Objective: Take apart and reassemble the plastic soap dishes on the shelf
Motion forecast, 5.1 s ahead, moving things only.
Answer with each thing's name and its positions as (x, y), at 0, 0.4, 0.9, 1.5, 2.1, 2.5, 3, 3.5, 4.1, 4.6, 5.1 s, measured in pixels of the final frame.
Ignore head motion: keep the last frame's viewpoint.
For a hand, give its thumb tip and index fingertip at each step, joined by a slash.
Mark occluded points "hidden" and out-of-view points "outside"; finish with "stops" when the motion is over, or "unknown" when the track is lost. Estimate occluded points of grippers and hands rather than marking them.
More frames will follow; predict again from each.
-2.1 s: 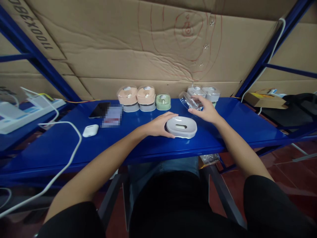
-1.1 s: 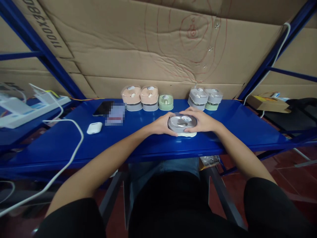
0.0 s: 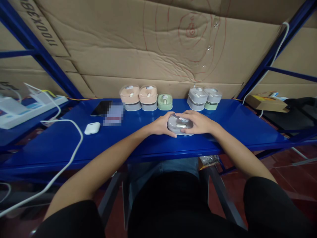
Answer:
clear soap dish lid: (180, 122) (179, 119) (182, 106) (181, 103) (180, 100) stops
gray soap dish insert: (180, 127) (179, 123) (181, 110) (180, 108) (178, 104) stops
white soap dish base: (182, 134) (181, 130) (182, 117) hidden hidden hidden (181, 109) stops
clear soap dish lid: (165, 99) (165, 99) (165, 99) (165, 99) (171, 114) (177, 111) (192, 108) (194, 115) (197, 101) (179, 117) (176, 119)
green soap dish insert: (165, 102) (165, 102) (165, 102) (165, 102) (172, 118) (174, 121) (176, 118) (164, 112) (178, 120) (178, 122) (176, 122)
white soap dish base: (165, 109) (165, 109) hidden hidden (174, 128) (175, 129) (177, 125) (177, 125) (177, 125) (180, 130) (178, 130)
left hand: (177, 138)/(177, 114) (174, 130)/(173, 113) (171, 120)/(171, 115) (168, 115)/(168, 112) (162, 104)/(163, 102) (172, 130)/(172, 106) (173, 120)/(173, 121) (164, 118)/(158, 117) (177, 129)/(176, 115) (176, 133)/(170, 105) (173, 131)/(172, 112)
right hand: (181, 132)/(174, 116) (181, 131)/(175, 112) (184, 115)/(186, 104) (170, 110)/(169, 100) (166, 122)/(171, 110) (179, 121)/(174, 106) (189, 112)/(189, 108) (193, 125)/(188, 110) (192, 111)/(194, 100) (181, 129)/(172, 112) (177, 130)/(172, 111)

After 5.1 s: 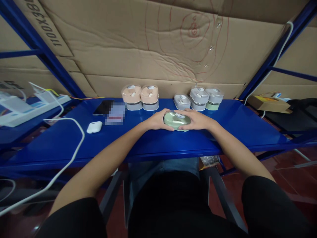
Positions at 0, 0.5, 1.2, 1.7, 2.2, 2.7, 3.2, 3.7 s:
clear soap dish lid: (177, 118) (176, 119) (176, 120) (176, 107) (181, 92) (180, 91) (183, 92) (183, 92)
green soap dish insert: (177, 122) (176, 122) (176, 122) (176, 111) (180, 95) (179, 94) (183, 95) (183, 95)
white soap dish base: (179, 130) (177, 130) (177, 131) (174, 119) hidden hidden hidden hidden
clear soap dish lid: (150, 91) (150, 91) (150, 91) (150, 91) (150, 91) (150, 90) (152, 91) (178, 110)
peach soap dish insert: (150, 95) (150, 95) (150, 95) (150, 95) (150, 95) (151, 95) (153, 96) (177, 115)
left hand: (174, 131)/(173, 112) (172, 132)/(171, 115) (173, 132)/(171, 117) (169, 117)/(167, 105) (165, 108)/(164, 103) (156, 106)/(156, 89) (154, 103)/(158, 95) (164, 117)/(179, 108)
right hand: (178, 129)/(173, 111) (177, 130)/(173, 112) (178, 132)/(173, 112) (176, 120)/(176, 101) (176, 97)/(185, 90) (175, 94)/(183, 89) (180, 96)/(182, 93) (177, 125)/(173, 100)

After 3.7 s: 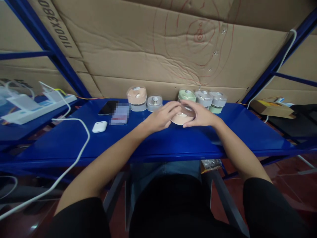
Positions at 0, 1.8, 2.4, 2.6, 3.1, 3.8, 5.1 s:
clear soap dish lid: (183, 112) (201, 116) (203, 117) (204, 115) (184, 121) (176, 110) (171, 101)
peach soap dish insert: (182, 117) (169, 113) (186, 124) (187, 124) (184, 124) (176, 114) (171, 104)
white soap dish base: hidden (187, 133) (187, 133) (187, 133) (187, 133) (176, 122) hidden
clear soap dish lid: (155, 101) (155, 101) (155, 101) (155, 101) (155, 101) (155, 101) (169, 121)
gray soap dish insert: (155, 104) (155, 104) (155, 104) (155, 104) (155, 104) (155, 104) (170, 126)
white soap dish base: (154, 110) (154, 110) (154, 110) (154, 110) (154, 110) (154, 110) (163, 135)
left hand: (168, 118)/(183, 110) (171, 120)/(164, 119) (181, 133)/(183, 124) (180, 134)/(184, 121) (181, 135)/(177, 108) (172, 118)/(170, 117) (174, 130)/(173, 113)
right hand: (181, 127)/(177, 102) (197, 125)/(200, 114) (200, 125)/(199, 114) (200, 122)/(201, 111) (182, 131)/(178, 114) (183, 120)/(181, 113) (176, 128)/(174, 111)

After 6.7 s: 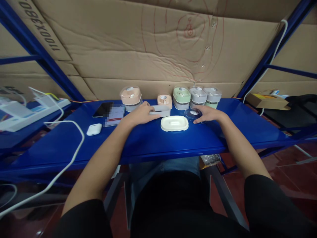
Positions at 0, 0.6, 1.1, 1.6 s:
clear soap dish lid: (193, 114) (195, 109) (181, 114) (176, 120)
gray soap dish insert: (160, 110) (178, 121) (177, 122) (176, 124)
white soap dish base: (174, 124) (174, 124) (180, 129) (179, 132)
left hand: (160, 116)/(155, 115) (176, 131)/(175, 122) (176, 134)/(174, 110) (173, 135)/(173, 112)
right hand: (193, 123)/(189, 111) (190, 118)/(191, 106) (182, 125)/(176, 107) (176, 130)/(167, 115)

